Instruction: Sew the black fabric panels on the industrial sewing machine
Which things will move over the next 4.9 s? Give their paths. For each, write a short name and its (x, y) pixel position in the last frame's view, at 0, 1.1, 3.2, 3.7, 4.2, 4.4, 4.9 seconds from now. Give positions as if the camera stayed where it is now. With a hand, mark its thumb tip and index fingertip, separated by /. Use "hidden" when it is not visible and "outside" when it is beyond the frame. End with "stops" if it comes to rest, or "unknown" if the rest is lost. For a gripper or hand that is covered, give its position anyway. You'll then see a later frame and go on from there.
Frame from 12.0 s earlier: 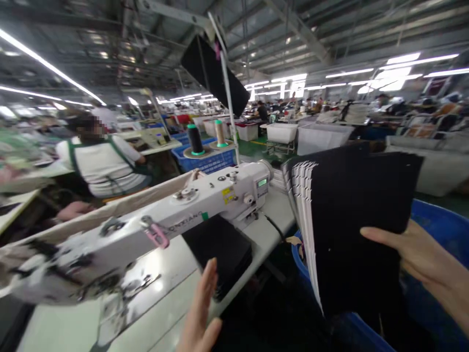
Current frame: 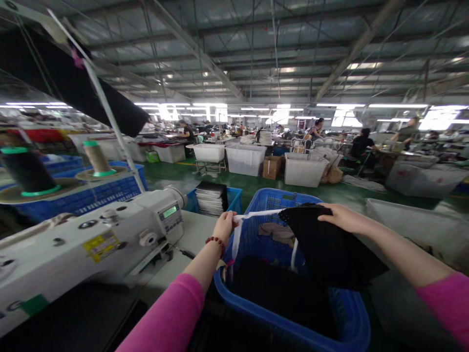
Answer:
stack of black fabric panels: (331, 246) (298, 276) outside stops
single black fabric panel: hidden hidden (95, 322) (111, 317) hidden hidden hidden
right hand: (320, 217)/(313, 211) (300, 182)/(297, 177) (247, 283)/(246, 266) outside unknown

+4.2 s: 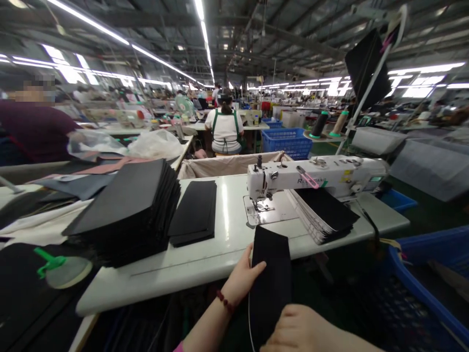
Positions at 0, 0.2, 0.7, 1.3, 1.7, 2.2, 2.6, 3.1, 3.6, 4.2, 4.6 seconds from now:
single black fabric panel: (270, 284) (246, 285) (246, 273) (248, 265) (248, 265) (250, 263) (249, 262) (250, 263) (249, 262) (249, 250) (246, 234)
left hand: (263, 259)/(258, 241) (237, 255)/(225, 232) (248, 248)/(256, 229) (256, 231)/(256, 214) (258, 231)/(257, 214) (258, 230)/(258, 214) (258, 231)/(258, 214) (258, 231)/(258, 214) (257, 229)/(258, 214) stops

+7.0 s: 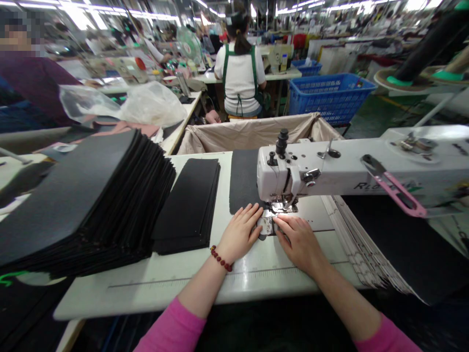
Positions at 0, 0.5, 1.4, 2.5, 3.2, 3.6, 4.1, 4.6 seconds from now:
single black fabric panel: (245, 182) (245, 183) (237, 310) (253, 273) (255, 270) (253, 271) (258, 270) outside
pink thread snips: (394, 187) (394, 187) (393, 185) (352, 302) (342, 294) (328, 284) (334, 294) (337, 307)
left hand: (261, 228)/(265, 211) (262, 227)/(261, 207) outside (321, 287)/(320, 284) (319, 283)/(320, 288) (321, 284)/(321, 288) (240, 340)/(248, 308) (153, 322)/(164, 306)
right hand: (280, 232)/(273, 219) (281, 233)/(273, 221) (439, 187)/(404, 199) (356, 311)/(352, 310) (348, 305)/(347, 308) (338, 297)/(337, 301) (330, 299)/(330, 290) (339, 314)/(322, 311)

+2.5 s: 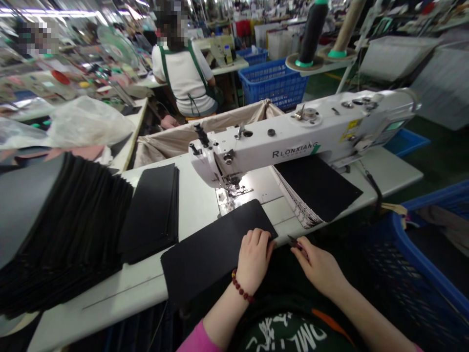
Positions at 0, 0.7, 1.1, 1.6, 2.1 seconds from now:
single black fabric panel: (215, 250) (215, 247) (214, 249) (218, 247) (183, 317)
pink thread snips: (298, 245) (290, 243) (281, 240) (283, 244) (274, 249)
left hand: (271, 243)/(271, 240) (270, 240)/(271, 243) (271, 240)/(272, 243) (209, 302)/(212, 277) (112, 309)/(126, 297)
right hand: (296, 249)/(296, 251) (291, 248)/(292, 250) (284, 245)/(286, 248) (277, 248)/(278, 242) (269, 252)/(258, 255)

